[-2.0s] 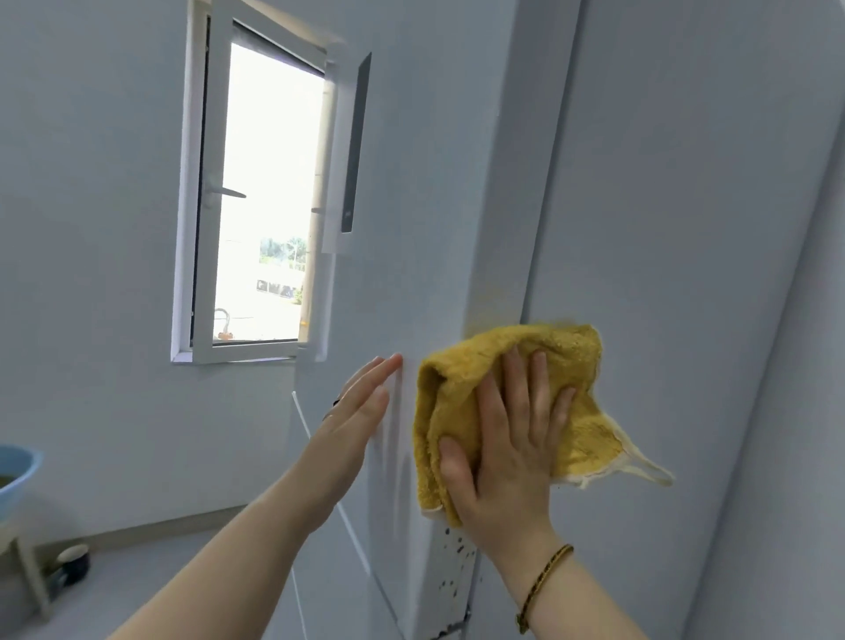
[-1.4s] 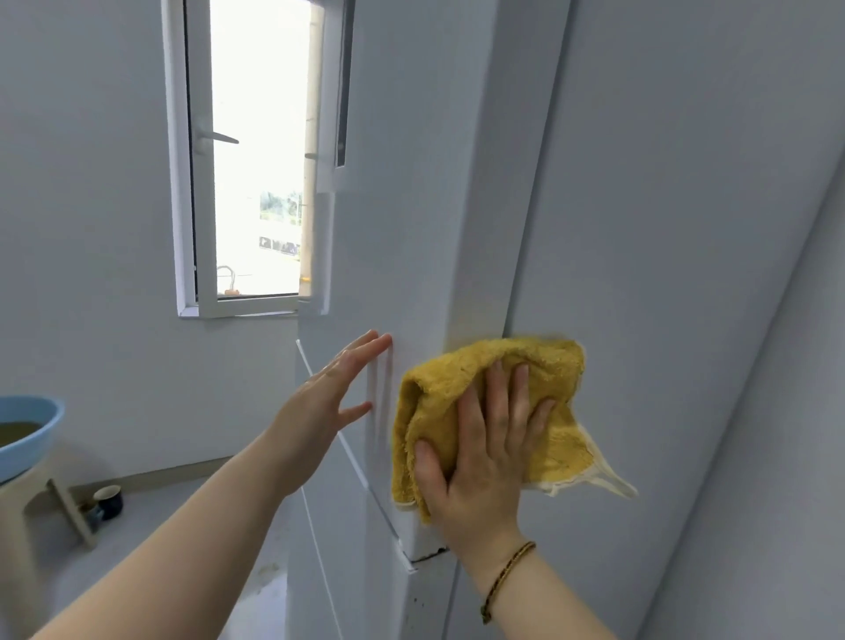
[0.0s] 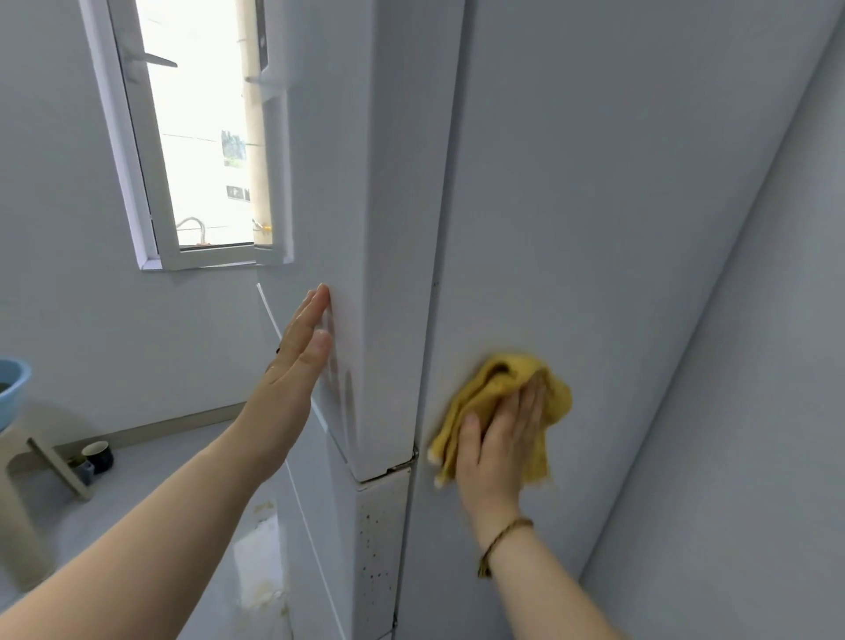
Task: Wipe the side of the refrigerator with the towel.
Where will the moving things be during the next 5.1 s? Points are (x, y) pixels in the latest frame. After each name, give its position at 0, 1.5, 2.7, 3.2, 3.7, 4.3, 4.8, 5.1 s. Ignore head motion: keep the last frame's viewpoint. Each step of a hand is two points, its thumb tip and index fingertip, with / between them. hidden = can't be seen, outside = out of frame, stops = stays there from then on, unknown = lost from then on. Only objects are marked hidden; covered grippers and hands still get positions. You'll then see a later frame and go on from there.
yellow towel: (502, 412) (431, 525) (370, 609) (386, 561) (397, 639) outside outside outside
left hand: (330, 321)/(325, 281) (326, 552)/(336, 493) (324, 522)/(333, 521) (321, 521)/(333, 505) outside/(322, 614) outside/(328, 609) stops
right hand: (470, 393)/(512, 361) (388, 537)/(417, 485) (335, 594)/(352, 571) (344, 559)/(362, 513) (367, 635)/(383, 598) outside/(379, 632) outside outside

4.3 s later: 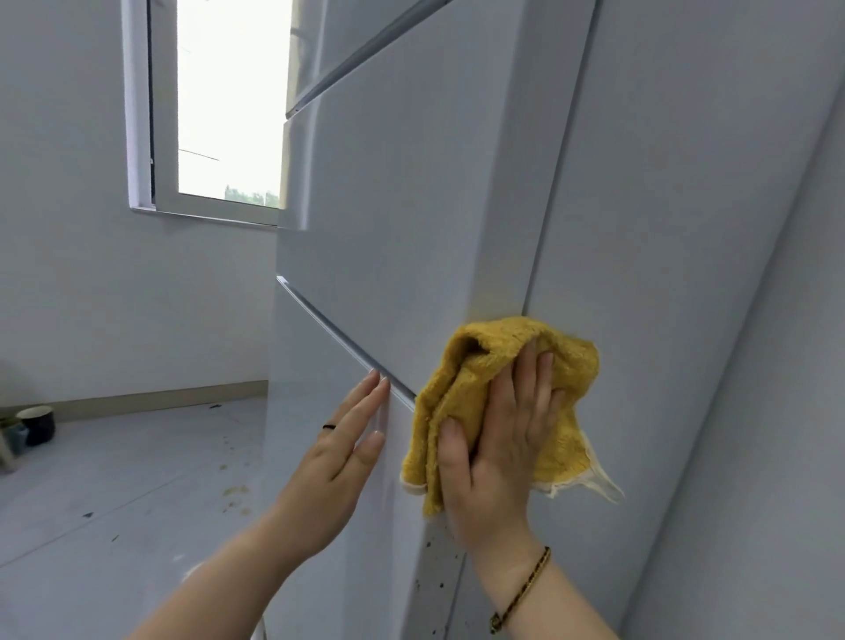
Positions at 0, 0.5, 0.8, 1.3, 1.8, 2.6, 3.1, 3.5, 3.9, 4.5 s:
yellow towel: (502, 406) (477, 496) (465, 542) (463, 487) (477, 490) (480, 477) (456, 605) outside (449, 614) outside
left hand: (382, 432)/(393, 381) (376, 429)/(392, 380) (374, 430)/(392, 383) (388, 421)/(394, 381) (365, 409)/(397, 377) (380, 426)/(393, 378) (374, 423)/(395, 379) (368, 492)/(387, 445) (384, 576)/(371, 512) outside/(358, 593)
right hand: (451, 399)/(511, 330) (420, 498)/(482, 428) (405, 545)/(457, 481) (409, 470)/(448, 426) (450, 460)/(478, 421) (441, 482)/(497, 421) (404, 604)/(430, 552) outside/(431, 600) (388, 603)/(452, 551) outside/(432, 625)

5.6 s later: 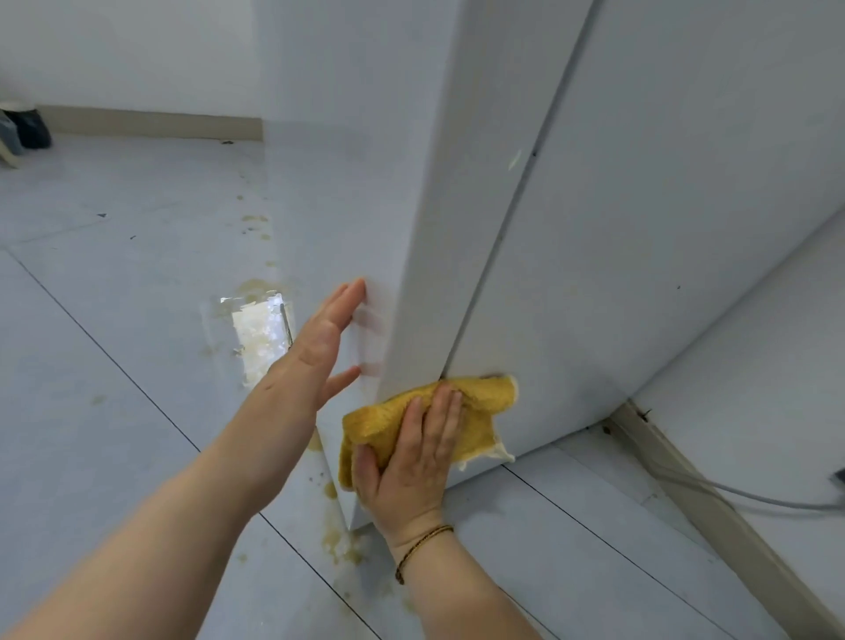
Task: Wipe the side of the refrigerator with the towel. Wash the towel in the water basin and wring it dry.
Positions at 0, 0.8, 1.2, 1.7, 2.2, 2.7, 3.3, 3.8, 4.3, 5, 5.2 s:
yellow towel: (425, 425) (399, 458) (354, 499) (392, 514) (569, 308) (688, 272) (382, 507) (495, 430) (368, 530) hidden hidden
left hand: (339, 306)/(370, 264) (355, 341)/(378, 273) (372, 344)/(375, 265) (375, 352)/(375, 269) (510, 340)/(438, 209) (485, 345)/(429, 221) (465, 350)/(428, 220) (443, 367)/(426, 249) (437, 398)/(422, 248) unknown
right hand: (369, 428)/(430, 380) (369, 441)/(433, 405) (343, 488)/(415, 461) (404, 500)/(422, 460) (529, 281)/(569, 230) (664, 242)/(721, 241) (395, 512)/(402, 477) (465, 442)/(514, 410) (381, 502)/(382, 483) unknown

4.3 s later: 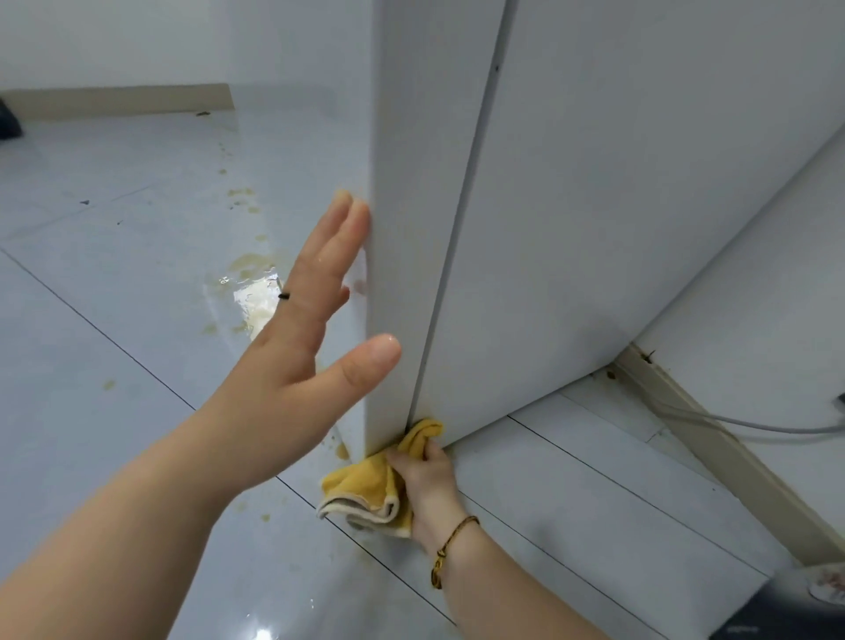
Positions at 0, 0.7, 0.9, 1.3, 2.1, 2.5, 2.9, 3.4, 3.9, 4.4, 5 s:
yellow towel: (376, 482) hidden hidden hidden hidden hidden outside outside outside outside outside

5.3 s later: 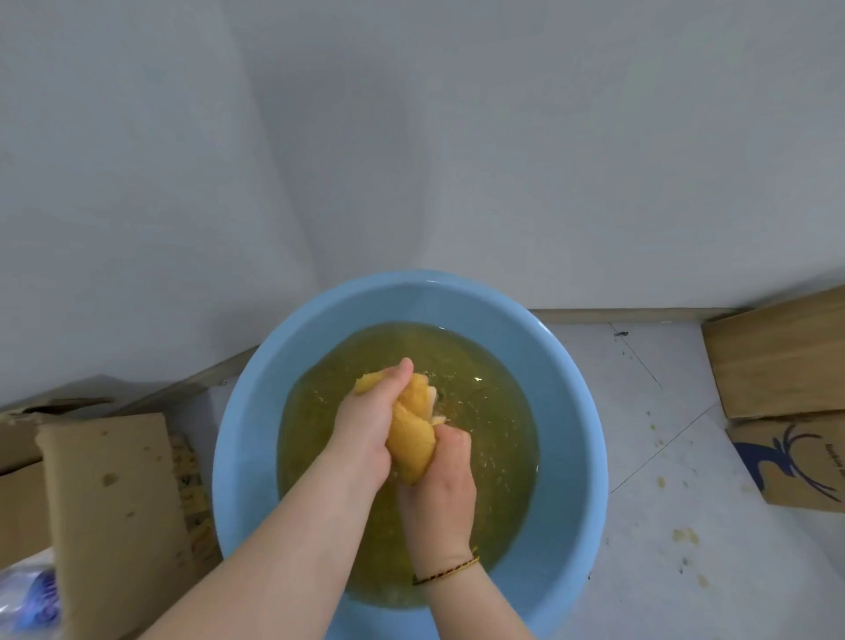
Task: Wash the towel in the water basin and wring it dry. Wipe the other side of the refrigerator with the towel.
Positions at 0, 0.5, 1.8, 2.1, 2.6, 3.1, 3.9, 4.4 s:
yellow towel: (407, 425) (392, 432) (431, 442) (419, 422) (556, 441) hidden hidden hidden
left hand: (411, 355)/(408, 371) (411, 358)/(395, 396) (408, 434)/(407, 432) (396, 432)/(403, 367) (608, 397)/(558, 351) unknown
right hand: (405, 453)/(418, 426) (361, 480)/(370, 463) (414, 467)/(426, 461) (425, 446)/(428, 443) (491, 483)/(546, 452) unknown

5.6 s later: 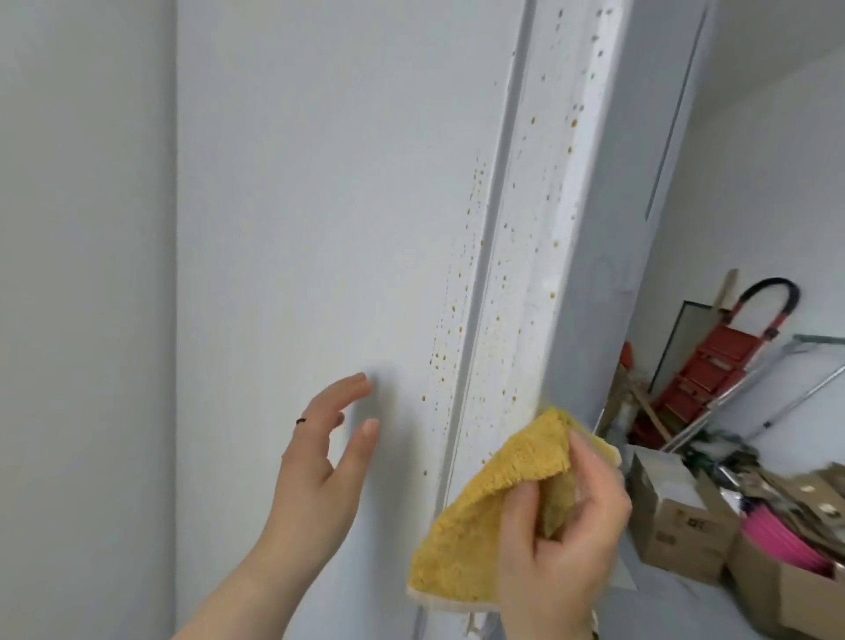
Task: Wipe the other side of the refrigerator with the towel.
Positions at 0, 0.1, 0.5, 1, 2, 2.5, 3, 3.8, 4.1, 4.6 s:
yellow towel: (502, 515) (491, 506) (507, 449) (524, 138) outside outside outside (521, 321) (531, 241) (516, 319)
left hand: (381, 416)/(387, 386) (367, 406)/(374, 361) (371, 315)/(365, 251) (375, 176)/(392, 113) (408, 158)/(406, 157) (414, 173)/(405, 154) (414, 177)/(401, 150) (354, 285)/(362, 238) (349, 326)/(354, 269) (340, 344)/(331, 272)
right hand: (524, 456)/(561, 402) (454, 494)/(550, 420) (461, 460)/(507, 405) (411, 169)/(481, 54) outside outside outside (470, 382)/(467, 332) (450, 286)/(472, 215) (448, 363)/(454, 290)

